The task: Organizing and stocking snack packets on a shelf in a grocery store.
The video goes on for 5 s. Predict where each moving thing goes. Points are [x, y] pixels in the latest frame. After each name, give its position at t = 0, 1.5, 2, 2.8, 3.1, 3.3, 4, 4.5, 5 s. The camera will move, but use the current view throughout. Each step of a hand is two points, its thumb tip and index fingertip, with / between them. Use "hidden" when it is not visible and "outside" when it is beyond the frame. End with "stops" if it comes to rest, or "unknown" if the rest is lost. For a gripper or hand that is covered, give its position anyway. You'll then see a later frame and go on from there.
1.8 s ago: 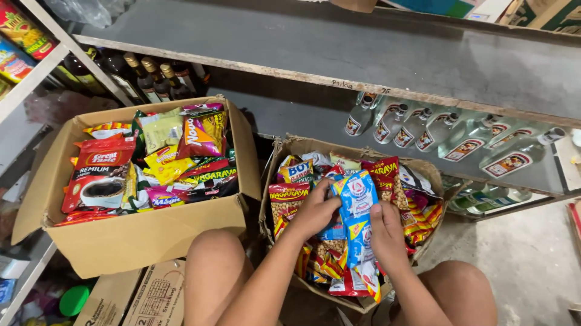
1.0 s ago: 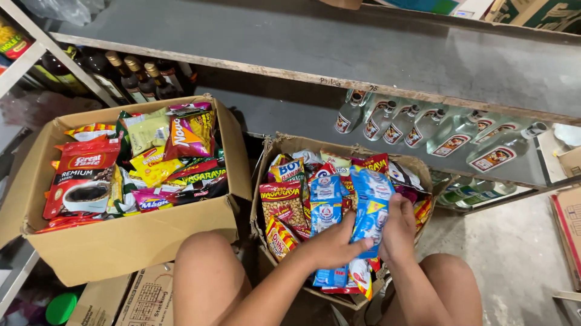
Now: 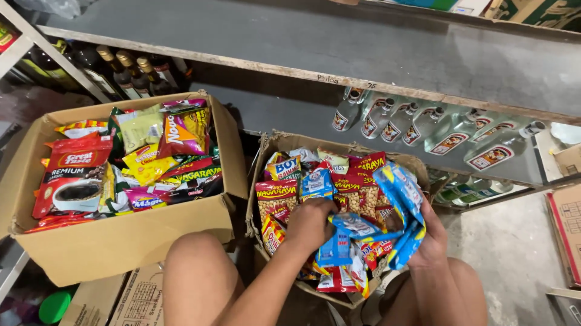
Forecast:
blue Bear Brand milk sachet bundle: [402, 214] [356, 238] [375, 226] [364, 212] [376, 207] [384, 206] [386, 212] [355, 209] [337, 208]
left hand: [330, 223]/[335, 208] [332, 204]/[327, 184] [343, 217]/[342, 200] [361, 223]/[355, 198] [335, 206]/[343, 195] [320, 251]/[326, 214] [320, 201]/[319, 193] [338, 202]/[322, 183] [335, 196]/[327, 187]
right hand: [429, 206]/[411, 186] [362, 219]/[352, 222] [383, 212]/[372, 204] [378, 196]/[367, 190] [393, 192]/[379, 185] [404, 191]/[379, 182] [412, 199]/[387, 195] [382, 194]/[362, 186] [355, 194]/[352, 181]

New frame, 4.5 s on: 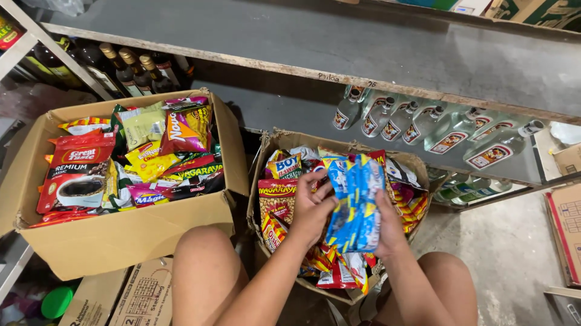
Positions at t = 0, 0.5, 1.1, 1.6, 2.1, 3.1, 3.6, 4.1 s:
blue Bear Brand milk sachet bundle: [354, 205] [336, 203] [348, 203] [346, 210] [338, 221] [315, 235] [312, 240] [307, 239]
left hand: [337, 197]/[322, 178] [334, 192]/[326, 183] [331, 200]/[315, 182] [334, 218]/[330, 206] [331, 203]/[326, 198] [321, 239]/[323, 214] [319, 243]/[317, 222] [304, 254]/[314, 226]
right hand: [381, 190]/[361, 182] [354, 189]/[352, 177] [358, 198]/[342, 191] [378, 189]/[344, 184] [363, 200]/[335, 196] [358, 208]/[337, 208] [349, 218]/[345, 213] [348, 220]/[344, 214]

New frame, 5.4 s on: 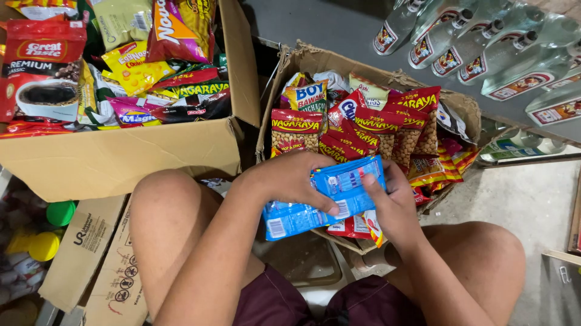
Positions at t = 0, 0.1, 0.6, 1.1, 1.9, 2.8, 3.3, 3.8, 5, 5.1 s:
blue Bear Brand milk sachet bundle: [325, 198] [329, 194] [371, 189] [395, 176] [391, 171] [544, 159] outside outside hidden hidden
left hand: [332, 216]/[336, 184] [341, 205]/[339, 179] [361, 158]/[371, 162] [392, 209]/[370, 159] [397, 184]/[385, 151] [524, 146]/[518, 112] outside outside unknown
right hand: [366, 179]/[366, 166] [383, 169]/[377, 160] [392, 191]/[364, 143] [401, 155]/[388, 149] [409, 164]/[432, 128] outside outside outside unknown

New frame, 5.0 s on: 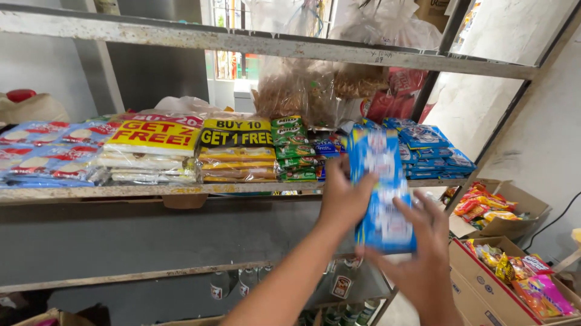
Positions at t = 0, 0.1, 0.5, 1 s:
blue Bear Brand milk sachet bundle: [381, 190] [375, 151] [354, 133] [351, 143]
left hand: [372, 173]/[352, 157] [370, 138]/[353, 129] [341, 120]/[332, 117] [341, 132]/[338, 130]
right hand: [360, 247]/[399, 197] [361, 201]/[388, 160] [346, 155]/[353, 130] [345, 169]/[347, 146]

